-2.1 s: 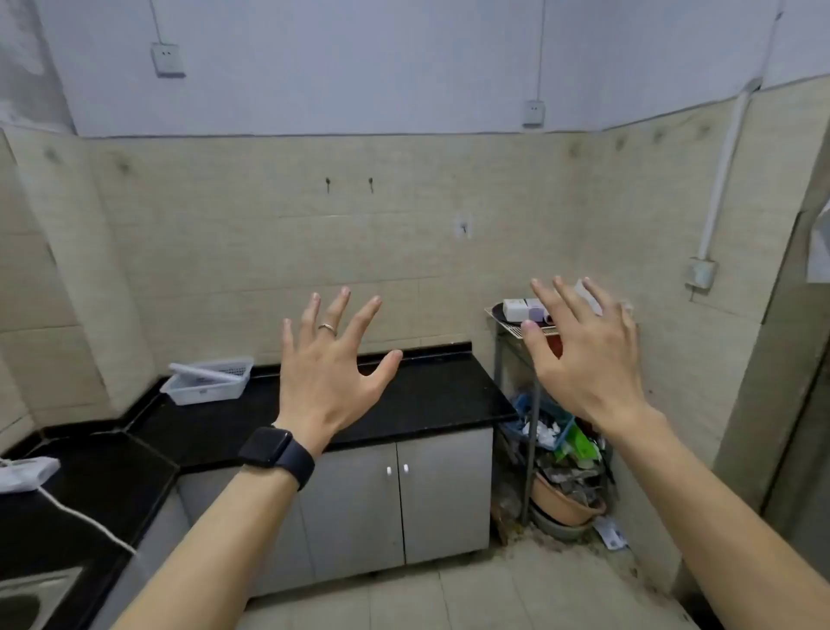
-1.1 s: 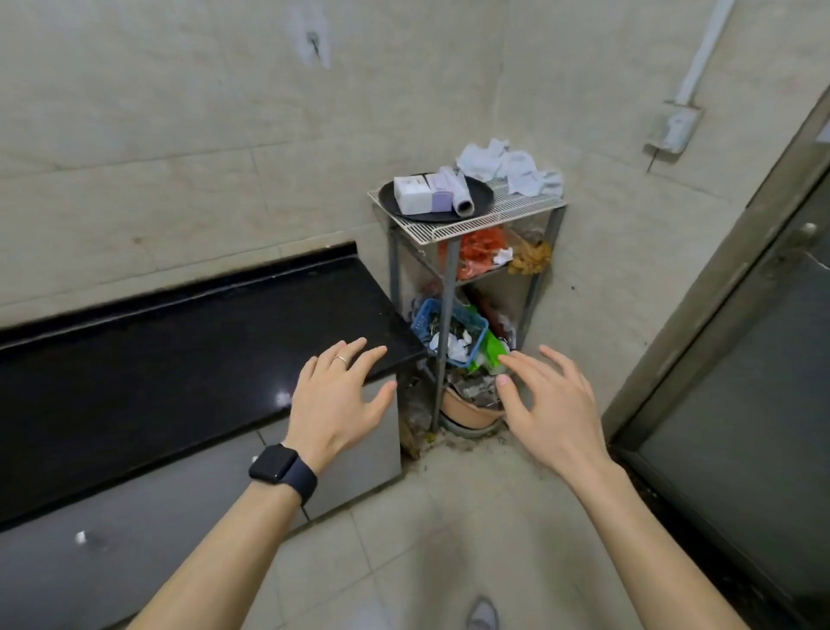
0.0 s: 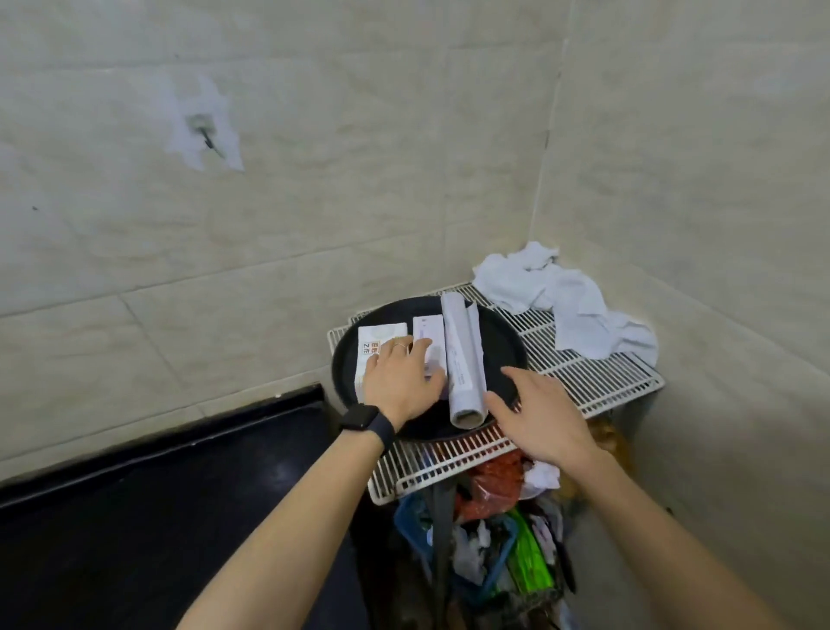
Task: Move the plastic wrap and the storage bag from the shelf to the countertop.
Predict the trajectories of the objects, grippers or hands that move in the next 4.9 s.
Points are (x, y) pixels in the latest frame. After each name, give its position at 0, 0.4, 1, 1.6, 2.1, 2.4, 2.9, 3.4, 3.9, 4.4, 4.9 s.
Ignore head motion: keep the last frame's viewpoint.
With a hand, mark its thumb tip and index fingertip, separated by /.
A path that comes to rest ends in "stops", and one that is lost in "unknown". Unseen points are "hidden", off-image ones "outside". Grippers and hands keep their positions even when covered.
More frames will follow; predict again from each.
white and purple storage bag box: (429, 340) (429, 340) (430, 346) (392, 330) (164, 533) (164, 572) (163, 567) (155, 576) (155, 576) (155, 576) hidden
thick plastic wrap roll: (463, 362) (462, 359) (466, 358) (435, 313) (232, 503) (226, 537) (207, 532) stops
printed paper sleeve of the plastic wrap: (462, 355) (462, 350) (466, 351) (433, 307) (230, 495) (224, 528) (205, 527) stops
white rectangular tissue pack: (377, 353) (377, 353) (377, 353) (377, 353) (377, 353) (377, 353) (377, 353) (377, 353) (378, 357) (381, 356) (256, 414)
left hand: (437, 365)/(427, 340) (450, 350)/(437, 334) (450, 346)/(442, 330) (402, 324)/(394, 297) (161, 543)/(152, 511) (158, 589)/(153, 561) (164, 593)/(155, 564) (222, 491)/(215, 458) (353, 384)/(350, 356) (348, 388)/(350, 371) (191, 486)/(194, 473)
right hand: (487, 390)/(504, 365) (455, 362)/(478, 344) (468, 362)/(467, 362) (445, 339)/(438, 311) (224, 537)/(240, 493) (224, 588)/(247, 535) (210, 595)/(225, 539) (245, 478)/(249, 449) (358, 378)/(382, 347) (355, 385)/(384, 347) (251, 452)/(269, 397)

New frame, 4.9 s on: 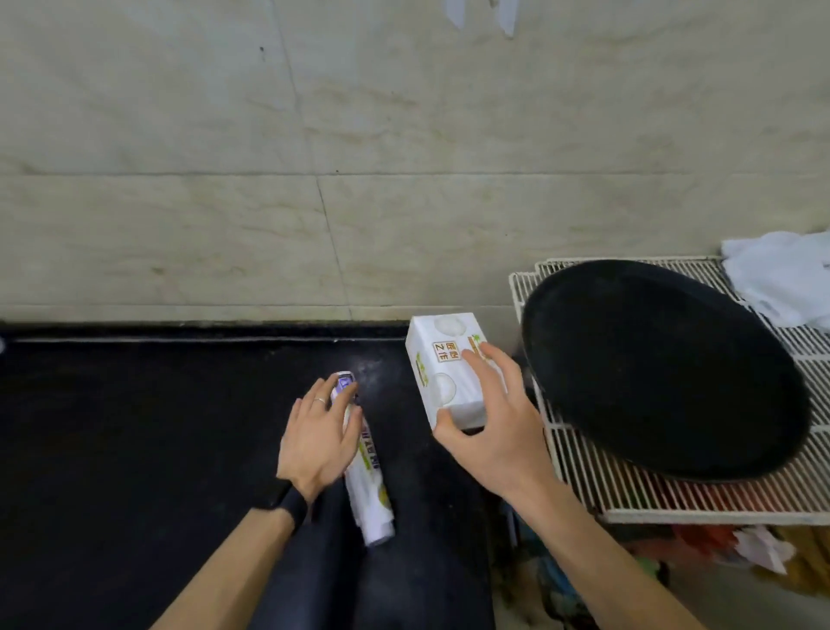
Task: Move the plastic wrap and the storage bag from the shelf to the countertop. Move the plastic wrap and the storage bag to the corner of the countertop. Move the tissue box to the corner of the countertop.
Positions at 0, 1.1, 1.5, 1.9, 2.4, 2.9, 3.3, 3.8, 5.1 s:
white and purple storage bag box: hidden (302, 453) (265, 458) (193, 494) outside outside outside outside outside
thick plastic wrap roll: (363, 464) (363, 464) (344, 432) (341, 441) outside outside outside outside outside
printed paper sleeve of the plastic wrap: (362, 457) (362, 457) (343, 423) (338, 432) outside outside outside outside outside
white rectangular tissue pack: (450, 368) (409, 455) stops
left hand: (357, 409)/(352, 388) (309, 489)/(299, 452) (269, 491)/(247, 445) (199, 529)/(156, 486) outside outside outside outside outside
right hand: (444, 414)/(468, 352) (378, 500)/(408, 456) (317, 477)/(355, 427) (332, 490)/(346, 436) (9, 596)/outside outside outside outside outside

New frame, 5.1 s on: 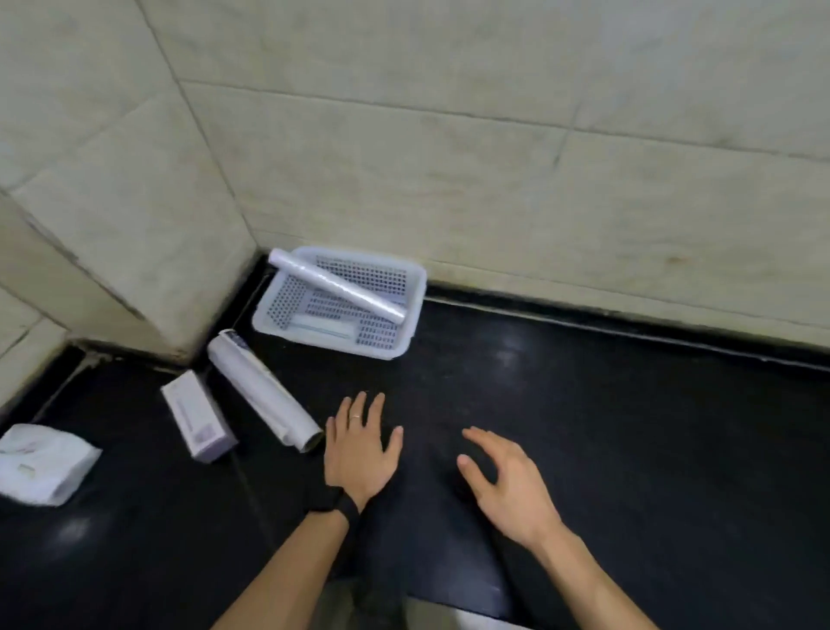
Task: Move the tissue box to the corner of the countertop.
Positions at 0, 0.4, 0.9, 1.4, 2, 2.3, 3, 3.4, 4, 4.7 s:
white rectangular tissue pack: outside outside outside outside outside outside (532, 582) (425, 485) (384, 397) (382, 405)
left hand: (398, 425)/(377, 394) (781, 561)/(753, 506) outside outside outside outside/(815, 513) outside/(417, 601) (318, 606)/(291, 559) (290, 485)/(270, 458) (290, 490)/(276, 457)
right hand: (462, 459)/(463, 430) outside outside outside outside outside outside/(562, 558) (440, 537)/(448, 466) (387, 430)/(400, 381) (367, 432)/(390, 394)

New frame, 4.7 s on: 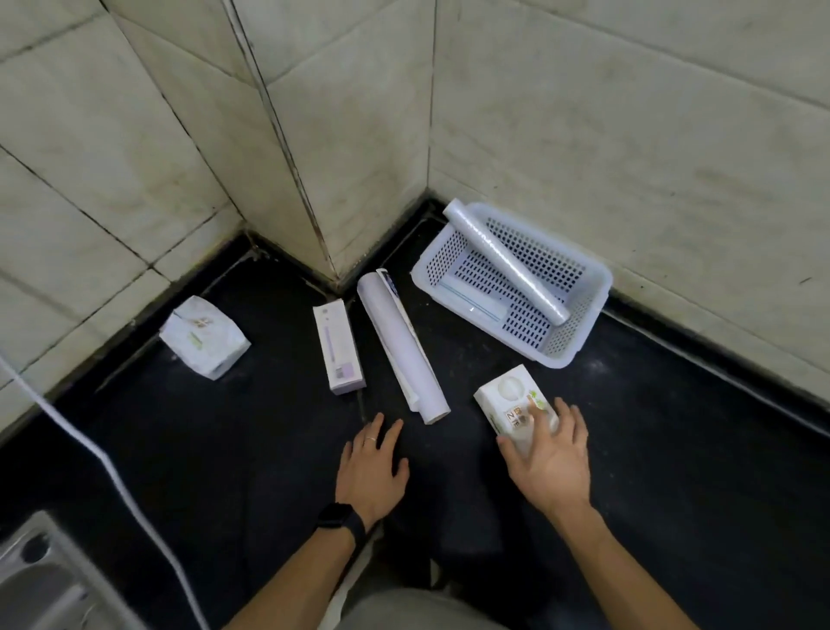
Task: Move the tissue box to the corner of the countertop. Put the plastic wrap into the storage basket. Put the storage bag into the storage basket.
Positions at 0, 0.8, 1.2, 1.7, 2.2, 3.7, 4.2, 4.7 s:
white and purple storage bag box: (338, 347) (338, 347) (338, 347) (338, 347) (338, 347) (338, 347) (338, 347) (336, 320)
thick plastic wrap roll: (402, 347) (399, 344) (448, 385) (517, 404) (590, 414) (508, 261) stops
printed paper sleeve of the plastic wrap: (401, 343) (396, 339) (445, 375) (459, 341) (429, 414) (408, 424) stops
left hand: (405, 457)/(397, 417) (362, 368)/(344, 338) (452, 351)/(451, 350) (476, 324)/(464, 318) (464, 385)/(405, 369) (466, 206)/(461, 216) (465, 216)/(433, 220) (383, 349)/(354, 324)
right hand: (500, 437)/(532, 405) (405, 403)/(427, 390) (458, 458)/(463, 431) (610, 454)/(573, 466) (688, 497)/(643, 501) (558, 338)/(575, 334) (558, 338)/(571, 341) (517, 340)/(551, 313)

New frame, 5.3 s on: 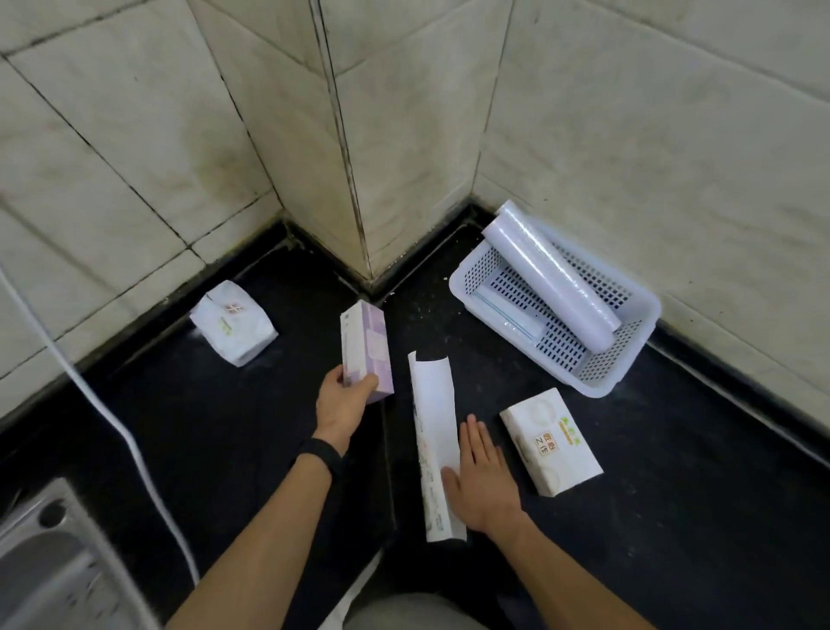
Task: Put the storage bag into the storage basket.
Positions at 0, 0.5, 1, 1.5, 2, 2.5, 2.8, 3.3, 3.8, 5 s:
white and purple storage bag box: (367, 349) (467, 395) (599, 509) (665, 602) (713, 624) outside (735, 629) outside outside outside
left hand: (374, 382)/(350, 368) (432, 439)/(431, 387) (559, 512)/(576, 459) (595, 577)/(649, 541) (638, 601)/(660, 538) (615, 594)/(658, 561) (617, 583)/(676, 531) (646, 597)/(663, 507) (654, 601)/(657, 512) (618, 573)/(667, 517)
right hand: (448, 461)/(470, 421) (519, 403)/(513, 391) (582, 495)/(602, 463) (651, 603)/(661, 591) (710, 601)/(710, 585) (697, 578)/(667, 558) (693, 572)/(667, 557) (682, 595)/(674, 564) (663, 597)/(681, 563) (669, 576)/(675, 574)

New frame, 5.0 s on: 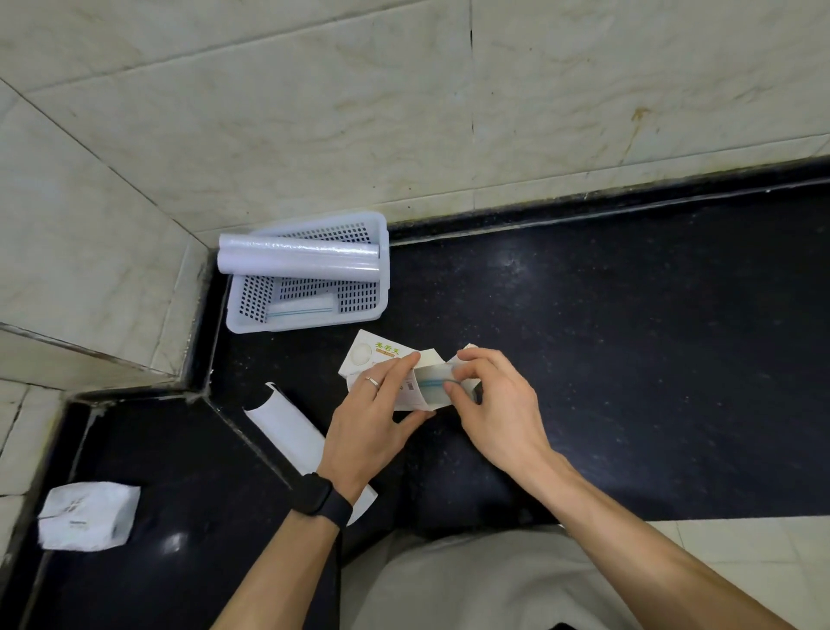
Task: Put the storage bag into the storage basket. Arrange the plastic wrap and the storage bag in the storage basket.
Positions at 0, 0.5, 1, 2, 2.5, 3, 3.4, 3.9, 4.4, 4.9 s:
white and purple storage bag box: (415, 386) (413, 386) (351, 362) (240, 433) (275, 414) stops
thick plastic wrap roll: (300, 262) (300, 262) (300, 262) (300, 262) (300, 262) (300, 262) (300, 262) (303, 265) (297, 264) (306, 244)
bundle of clear zip storage bags: (437, 383) (440, 380) (415, 348) (317, 342) (312, 304) (342, 315) (334, 305) stops
thin plastic wrap roll: (300, 244) (300, 244) (300, 244) (300, 244) (300, 244) (300, 244) (300, 244) (285, 244) (281, 229) (326, 212)
left hand: (429, 413)/(413, 352) (420, 412)/(410, 355) (369, 388)/(330, 339) (224, 380)/(211, 366) (268, 301)/(264, 295) (311, 308)/(309, 305) (288, 285)/(289, 281) (243, 246)/(231, 252) (236, 248)/(230, 253) (243, 216)/(246, 234)
right hand: (450, 385)/(452, 380) (451, 377)/(447, 359) (456, 338)/(454, 326) (329, 332)/(342, 322) (327, 289)/(347, 290) (371, 288)/(385, 280) (369, 288)/(380, 272) (317, 232)/(322, 221) (315, 240)/(311, 226) (330, 241)/(329, 225)

